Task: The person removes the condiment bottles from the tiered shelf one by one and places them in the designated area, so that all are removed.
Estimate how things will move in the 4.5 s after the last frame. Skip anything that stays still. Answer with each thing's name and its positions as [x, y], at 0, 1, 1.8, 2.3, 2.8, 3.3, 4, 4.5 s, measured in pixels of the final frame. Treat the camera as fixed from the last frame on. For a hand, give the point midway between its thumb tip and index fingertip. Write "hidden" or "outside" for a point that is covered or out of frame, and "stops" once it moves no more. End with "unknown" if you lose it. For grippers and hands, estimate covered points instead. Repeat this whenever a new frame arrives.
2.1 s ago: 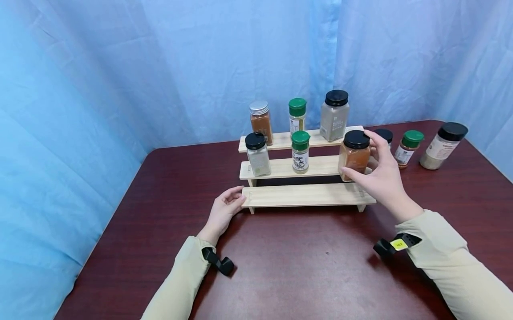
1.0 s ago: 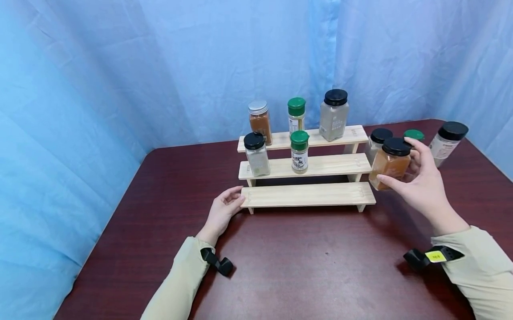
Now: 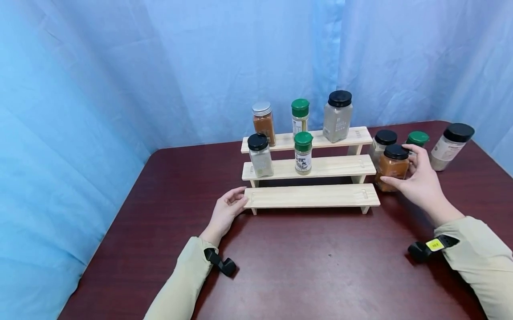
right hand: [397, 159] [394, 161] [401, 153] [388, 149] [354, 148] [323, 150] [308, 154] [307, 153]

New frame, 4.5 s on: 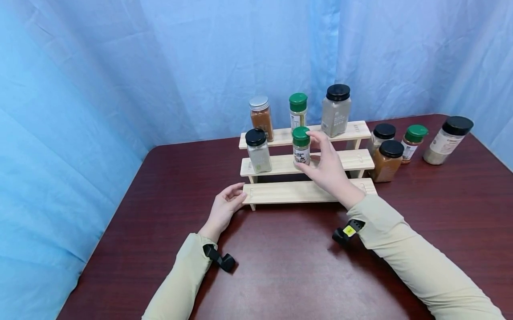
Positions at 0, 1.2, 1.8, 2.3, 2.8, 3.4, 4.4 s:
green-capped shaker with black-and-white label: [301, 148] [302, 150] [305, 160] [319, 170] [342, 180] [391, 182] [426, 174]
right hand: [305, 149] [305, 148] [311, 157] [324, 166] [349, 173] [398, 176] [431, 167]

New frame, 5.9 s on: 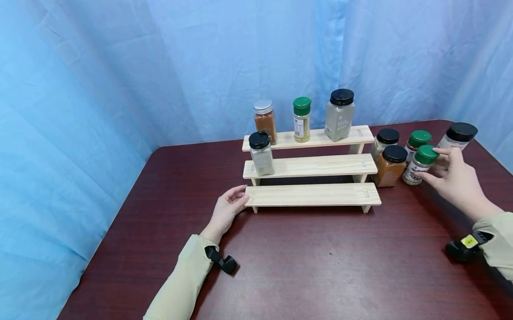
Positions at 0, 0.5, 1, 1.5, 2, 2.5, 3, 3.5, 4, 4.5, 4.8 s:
right hand: [430, 161] [429, 161] [450, 144] [401, 149] [342, 158] [306, 154] [278, 151] [266, 153] [264, 153] [264, 152] [266, 155]

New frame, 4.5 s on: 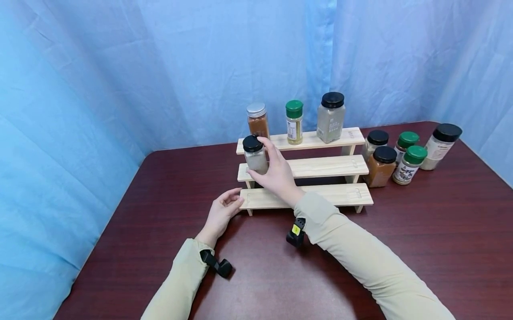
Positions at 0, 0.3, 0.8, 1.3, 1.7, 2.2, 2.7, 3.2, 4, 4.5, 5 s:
black-lidded square jar of off-white powder: [256, 156] [258, 160] [268, 166] [285, 179] [300, 187] [318, 191] [345, 190] [379, 190] [423, 189] [460, 183] [464, 172]
right hand: [257, 154] [260, 158] [271, 165] [288, 178] [303, 186] [322, 189] [349, 189] [385, 188] [428, 185] [468, 172] [462, 165]

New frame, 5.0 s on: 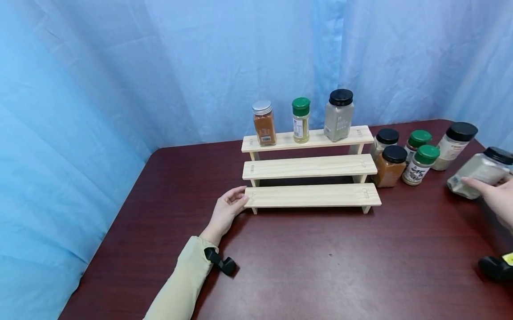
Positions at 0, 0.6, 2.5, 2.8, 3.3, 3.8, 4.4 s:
black-lidded square jar of off-white powder: [480, 173] [463, 168] stops
right hand: [477, 165] [471, 162] [471, 120] [421, 121] [373, 118] [356, 117] [347, 109]

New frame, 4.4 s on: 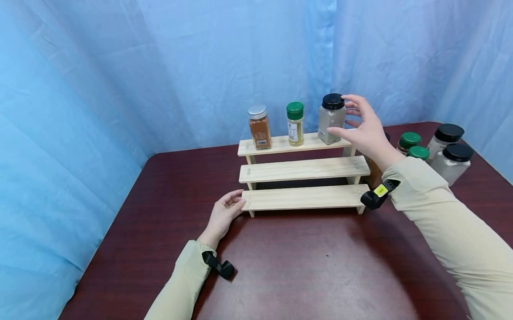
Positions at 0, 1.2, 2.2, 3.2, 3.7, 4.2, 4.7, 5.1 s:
black-lidded square jar of gray powder: [331, 119] [332, 118] [332, 122] [340, 130] [345, 139] [355, 147] [367, 162] [376, 170]
right hand: [339, 112] [337, 115] [336, 120] [344, 129] [351, 139] [361, 147] [374, 162] [383, 168]

